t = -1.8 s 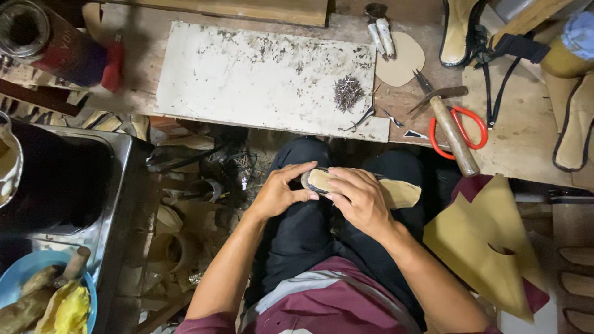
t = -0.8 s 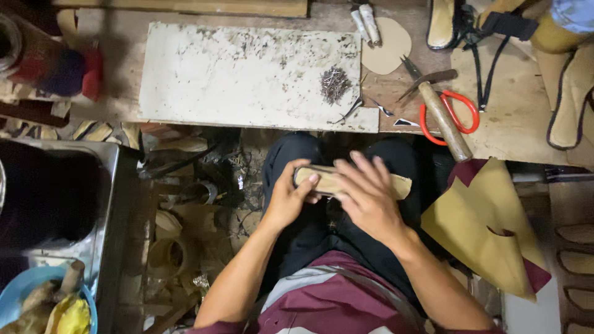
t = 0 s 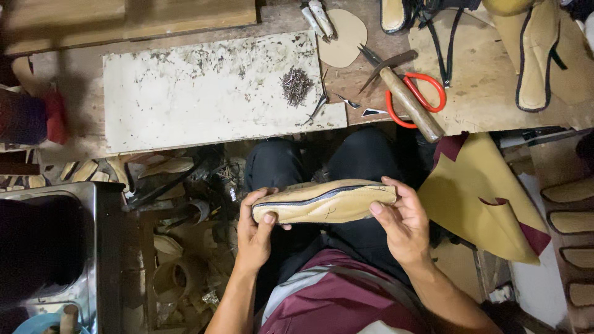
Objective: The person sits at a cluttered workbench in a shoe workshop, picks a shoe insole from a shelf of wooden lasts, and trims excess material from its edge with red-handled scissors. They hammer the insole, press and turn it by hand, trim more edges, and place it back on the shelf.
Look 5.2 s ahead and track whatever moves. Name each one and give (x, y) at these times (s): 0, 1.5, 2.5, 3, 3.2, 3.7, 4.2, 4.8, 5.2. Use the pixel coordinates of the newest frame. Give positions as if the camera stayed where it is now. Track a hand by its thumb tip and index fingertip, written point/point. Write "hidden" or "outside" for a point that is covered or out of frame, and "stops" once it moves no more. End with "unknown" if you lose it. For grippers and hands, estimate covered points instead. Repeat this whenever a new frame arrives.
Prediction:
wooden shoe last with tan black-edged insole: (325, 202) (331, 204) (321, 179) (314, 175) (315, 175) (327, 176) stops
left hand: (271, 214)/(266, 192) (276, 214)/(271, 191) (287, 177)/(282, 165) (283, 174)/(279, 161) (282, 174)/(278, 160) (285, 171)/(279, 160) stops
right hand: (375, 207)/(383, 181) (385, 205)/(391, 184) (329, 194)/(330, 179) (315, 192)/(319, 179) (314, 191)/(317, 179) (310, 129)/(312, 123) (289, 69)/(286, 63) (292, 60)/(295, 60) (290, 97)/(283, 94)

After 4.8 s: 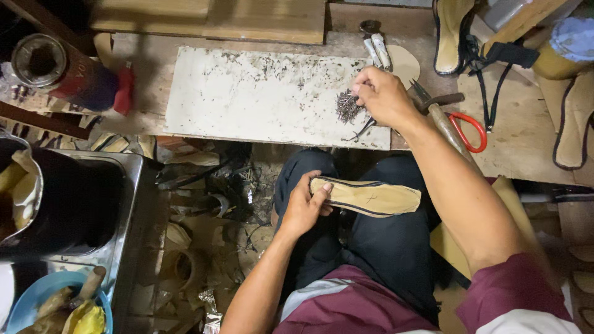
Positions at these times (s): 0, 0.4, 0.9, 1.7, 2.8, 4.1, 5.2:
right hand: (355, 88)/(357, 89) (347, 120)/(341, 116) (321, 183)/(317, 177) (326, 152)/(324, 147) (351, 93)/(352, 90) (348, 111)/(345, 105) (316, 176)/(317, 173)

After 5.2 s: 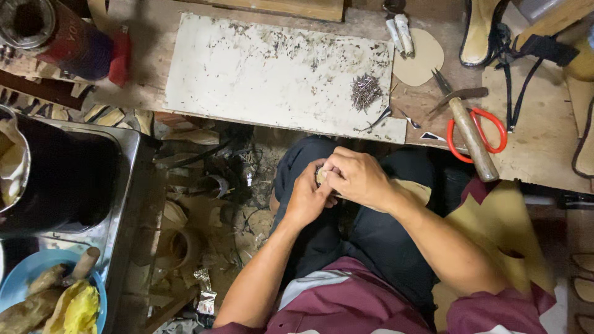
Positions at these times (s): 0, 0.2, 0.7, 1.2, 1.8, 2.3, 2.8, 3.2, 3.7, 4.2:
wooden shoe last with tan black-edged insole: (375, 192) (374, 191) (374, 191) (377, 193) (374, 194) (375, 193) (376, 193) (377, 193) (373, 194) (407, 226)
wooden-handled hammer: (471, 135) (471, 135) (471, 135) (471, 135) (470, 134) (385, 203) (371, 209) (378, 212) (416, 253) (438, 307)
left hand: (331, 177)/(329, 163) (331, 175)/(328, 163) (330, 176)/(328, 164) (327, 184)/(329, 164) (334, 178)/(327, 163) (334, 179)/(329, 165) (329, 183)/(329, 165) (331, 182)/(329, 166) (332, 181)/(328, 168) (355, 229)/(351, 211)
right hand: (329, 173)/(330, 169) (328, 175)/(330, 171) (325, 175)/(328, 171) (320, 180)/(323, 177) (461, 143)/(479, 126) (384, 216)/(389, 191) (374, 232)/(375, 204) (377, 229)/(380, 205) (417, 273)/(421, 256) (430, 254)/(447, 227)

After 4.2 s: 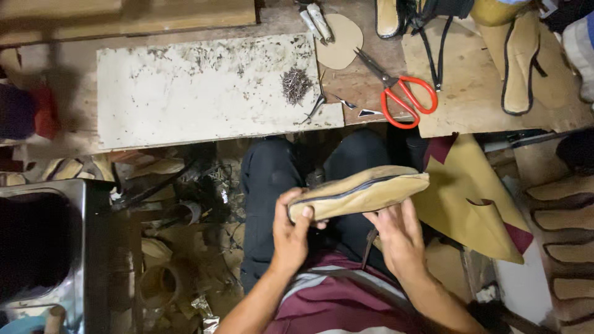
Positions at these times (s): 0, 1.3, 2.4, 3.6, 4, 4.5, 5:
wooden shoe last with tan black-edged insole: (357, 193) (329, 214) (309, 213) (303, 213) (328, 209) (338, 215) (336, 216)
left hand: (308, 209)/(302, 193) (328, 191)/(324, 179) (297, 182)/(301, 173) (291, 181)/(293, 174) (340, 174)/(334, 163) (351, 184)/(354, 179) (353, 192)/(352, 181)
right hand: (384, 214)/(396, 185) (333, 207)/(337, 174) (332, 187)/(329, 173) (307, 89)/(310, 87) (344, 120)/(343, 121) (368, 186)/(365, 187) (358, 185)/(357, 187)

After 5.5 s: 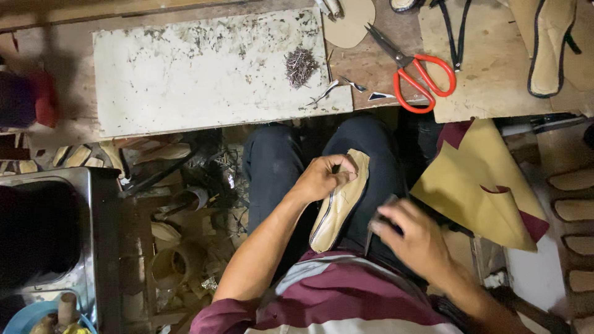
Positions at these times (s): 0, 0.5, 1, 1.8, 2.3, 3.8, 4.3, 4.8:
wooden shoe last with tan black-edged insole: (339, 202) (342, 205) (339, 203) (330, 206) (296, 212) (319, 240) (319, 237) (339, 239)
wooden-handled hammer: (405, 245) (409, 228) (397, 211) (415, 276) stops
red-handled scissors: (408, 67) (408, 67) (408, 67) (408, 67) (411, 67) (356, 221) (369, 198) (378, 196)
left hand: (348, 177)/(352, 176) (350, 179)/(356, 175) (350, 178)/(351, 175) (324, 195)/(330, 151) (290, 181)/(293, 170) (312, 216)/(316, 198) (316, 211)/(322, 196) (335, 203)/(341, 165)
right hand: (376, 228)/(382, 212) (394, 227)/(400, 208) (387, 216)/(396, 187) (421, 134)/(429, 114) (421, 90)/(427, 61) (353, 231)/(363, 219) (359, 217)/(370, 209) (365, 209)/(363, 199)

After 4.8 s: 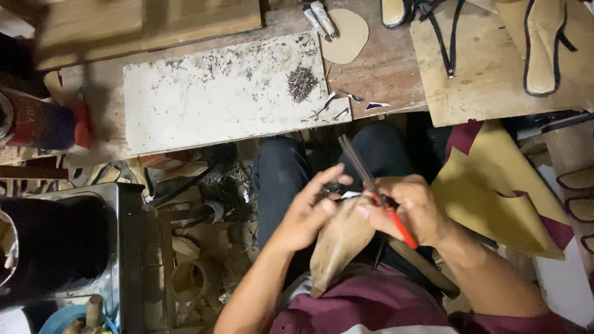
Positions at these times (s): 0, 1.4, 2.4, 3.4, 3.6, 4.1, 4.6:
wooden shoe last with tan black-edged insole: (341, 239) (256, 196) (249, 201) (242, 207) (267, 237) (334, 247) (348, 221)
red-handled scissors: (376, 195) (359, 220) (361, 216) (373, 148) (400, 89) (401, 75) (401, 75)
left hand: (335, 204)/(340, 168) (311, 212)/(304, 191) (304, 215)/(290, 192) (307, 197)/(299, 186) (310, 195)/(297, 176) (331, 212)/(333, 204) (322, 205)/(324, 185)
right hand: (364, 209)/(363, 199) (356, 232)/(368, 221) (353, 228)/(371, 227) (367, 168)/(390, 157) (399, 104)/(417, 92) (342, 176)/(326, 188) (367, 181)/(366, 189)

